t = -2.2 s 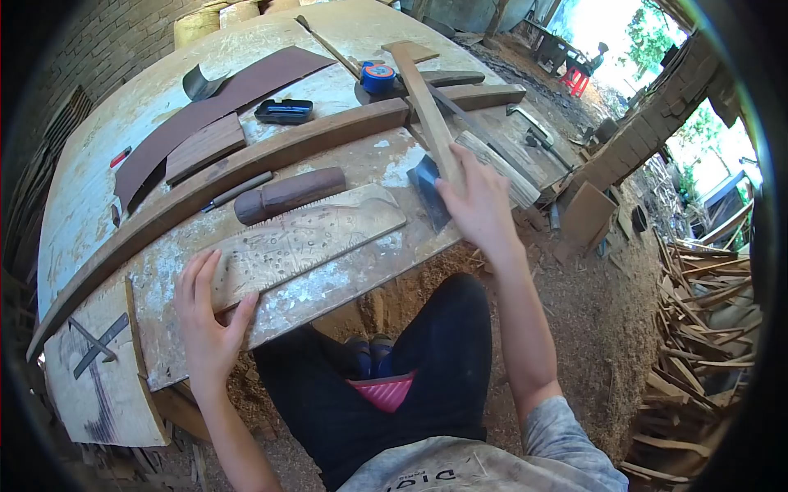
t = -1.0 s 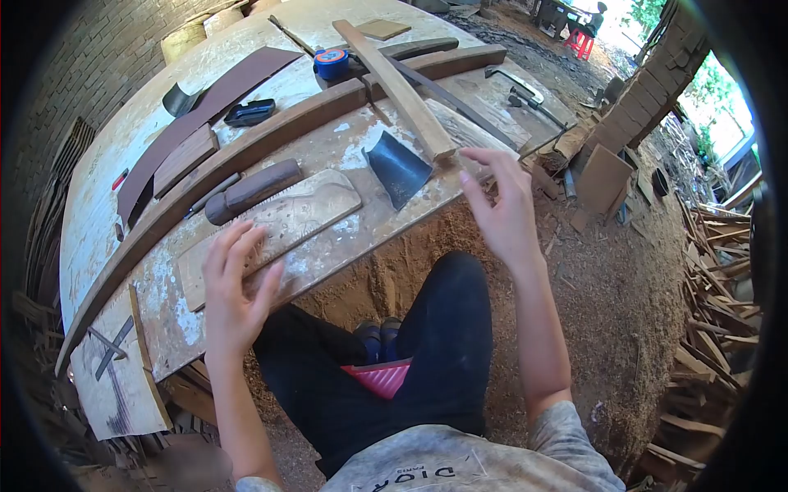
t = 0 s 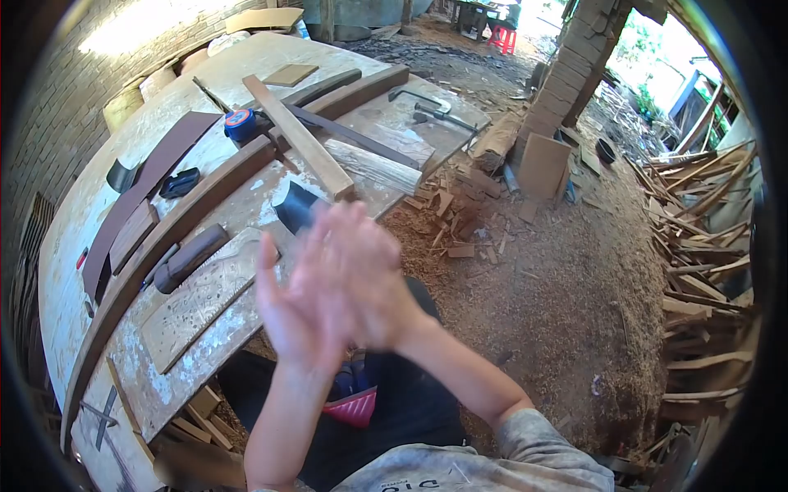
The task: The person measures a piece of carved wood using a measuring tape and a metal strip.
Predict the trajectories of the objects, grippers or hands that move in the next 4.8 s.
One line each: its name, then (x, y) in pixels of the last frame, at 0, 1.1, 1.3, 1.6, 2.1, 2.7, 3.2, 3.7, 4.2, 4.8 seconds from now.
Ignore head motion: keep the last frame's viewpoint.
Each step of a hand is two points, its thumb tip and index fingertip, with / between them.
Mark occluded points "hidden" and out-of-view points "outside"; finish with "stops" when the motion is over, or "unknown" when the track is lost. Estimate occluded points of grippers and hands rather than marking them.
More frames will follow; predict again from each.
long dark metal saw blade: (356, 137) (356, 137) (356, 137) (341, 123) (352, 97) (362, 158) (351, 198) (342, 230) (337, 245) (329, 258)
left hand: (255, 237)/(323, 204) (251, 278)/(277, 271) (255, 272)/(246, 252) (258, 277)/(238, 249) (254, 279)/(235, 253) (219, 271)/(226, 249) (168, 306)/(198, 262) (168, 329)/(153, 314) (188, 337)/(143, 294) (188, 341)/(142, 301)
right hand: (321, 306)/(312, 246) (378, 200)/(381, 166) (359, 165)/(364, 139) (347, 135)/(360, 121) (345, 112)/(359, 103) (317, 230)/(304, 236) (269, 331)/(268, 348) (324, 300)/(314, 298) (320, 311)/(309, 295) (314, 320)/(302, 302)

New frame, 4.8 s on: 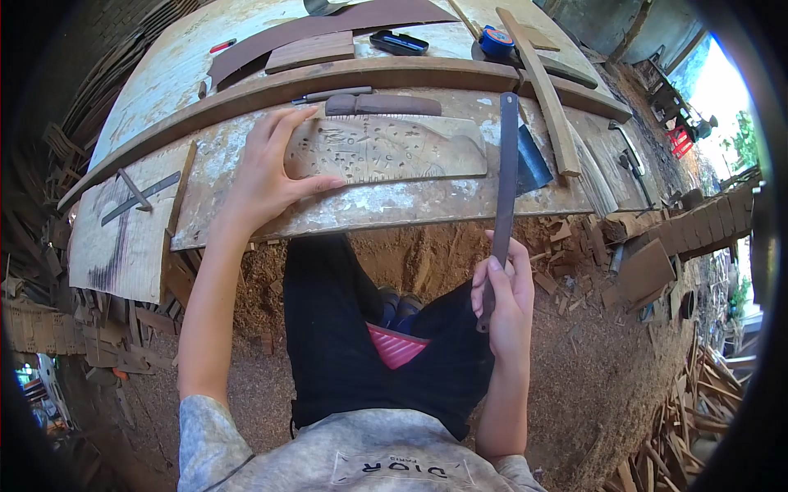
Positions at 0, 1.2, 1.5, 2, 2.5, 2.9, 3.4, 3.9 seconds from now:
carved wooden board with notched edges: (384, 149) (367, 168) stops
long dark metal saw blade: (505, 212) (465, 193) (465, 190) (467, 167) (470, 139) (469, 129) (472, 119) (471, 127)
left hand: (332, 183)/(315, 109) (438, 184)/(422, 142) (438, 181)/(423, 145) (437, 181)/(420, 148) (434, 182)/(420, 148) (428, 180)/(418, 149) (431, 178)/(419, 149) (435, 177)/(419, 149)
right hand: (494, 259)/(490, 234) (464, 256)/(446, 244) (465, 252)/(443, 242) (468, 225)/(443, 217) (469, 198)/(444, 191) (469, 188)/(443, 181) (468, 179)/(443, 173) (463, 184)/(441, 195)

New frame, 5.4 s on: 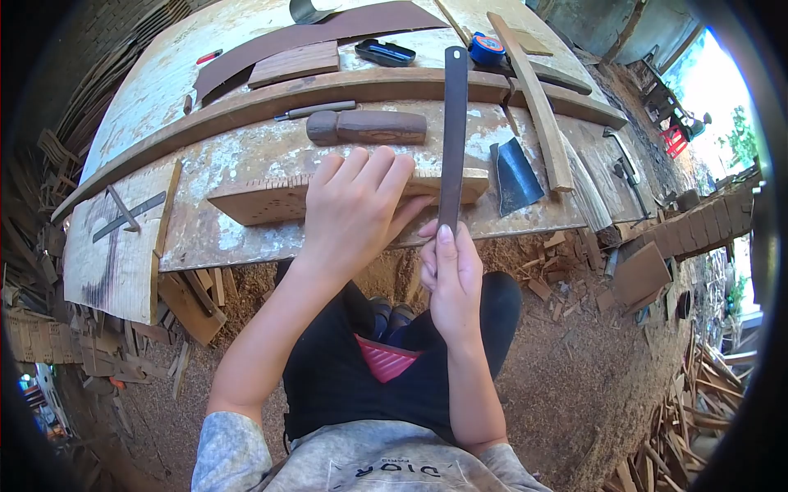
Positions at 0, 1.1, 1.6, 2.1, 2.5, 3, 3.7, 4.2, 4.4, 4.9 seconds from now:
carved wooden board with notched edges: (347, 194) (369, 189) (369, 186) (371, 187) (358, 189) (348, 191) (362, 187) (368, 187) stops
long dark metal saw blade: (452, 166) (448, 176) (446, 179) (446, 178) (450, 183) (454, 184) (456, 186) (451, 179) stops
right hand: (445, 230)/(422, 234) (445, 249)/(422, 247) (444, 254)/(421, 251) (445, 255)/(422, 250) (440, 256)/(418, 252) (437, 253)/(417, 249) (442, 258)/(422, 251) (442, 258)/(419, 250) (439, 254)/(416, 247) (436, 255)/(415, 249)

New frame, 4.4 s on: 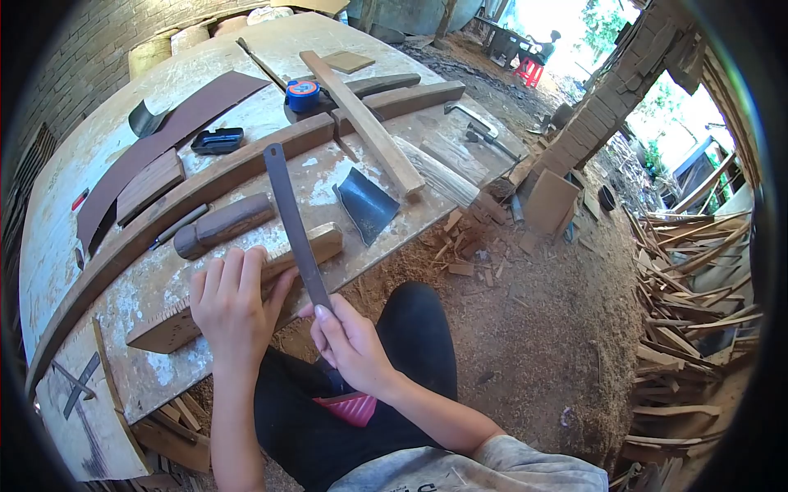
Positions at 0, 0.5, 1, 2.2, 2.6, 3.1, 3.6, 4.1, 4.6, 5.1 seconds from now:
long dark metal saw blade: (298, 241) (299, 241) (299, 240) (297, 239) (297, 240) (299, 244) (303, 254) (302, 243) (310, 261) (309, 254)
right hand: (321, 311)/(302, 313) (320, 312)/(302, 315) (320, 312)/(302, 315) (319, 310)/(302, 314) (318, 309)/(300, 315) (319, 313)/(302, 317) (325, 322)/(309, 326) (318, 311)/(302, 315) (324, 323)/(308, 328) (322, 316)/(306, 322)

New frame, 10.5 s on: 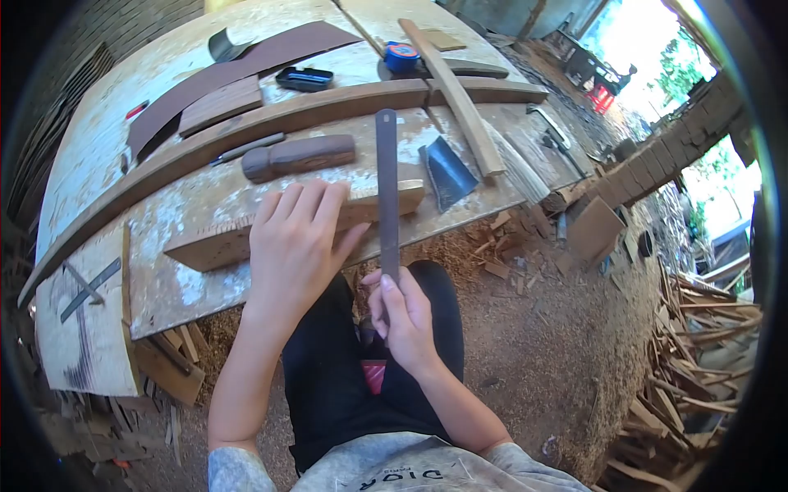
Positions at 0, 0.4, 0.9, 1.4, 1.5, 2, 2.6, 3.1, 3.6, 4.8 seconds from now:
carved wooden board with notched edges: (295, 225) (289, 225) (308, 216) (313, 222) (314, 224) (294, 228) (290, 229) (295, 225) (308, 219) (303, 220)
long dark metal saw blade: (389, 218) (380, 216) (377, 221) (368, 225) (365, 226) (360, 230) (354, 227) (349, 226) (346, 229) (342, 219)
left hand: (358, 226)/(338, 194) (251, 241)/(223, 209) (310, 225)/(286, 198) (320, 222)/(290, 203) (325, 223)/(294, 205) (329, 223)/(305, 189) (324, 222)/(305, 190) (323, 223)/(303, 188) (322, 224)/(304, 184) (325, 223)/(303, 192)
right hand: (385, 280)/(366, 282) (384, 286)/(365, 288) (393, 293)/(374, 291) (394, 292)/(385, 283) (392, 292)/(385, 282) (377, 293)/(379, 281) (368, 289)/(371, 279) (366, 289)/(368, 279) (369, 290)/(373, 279) (364, 283)/(364, 274)

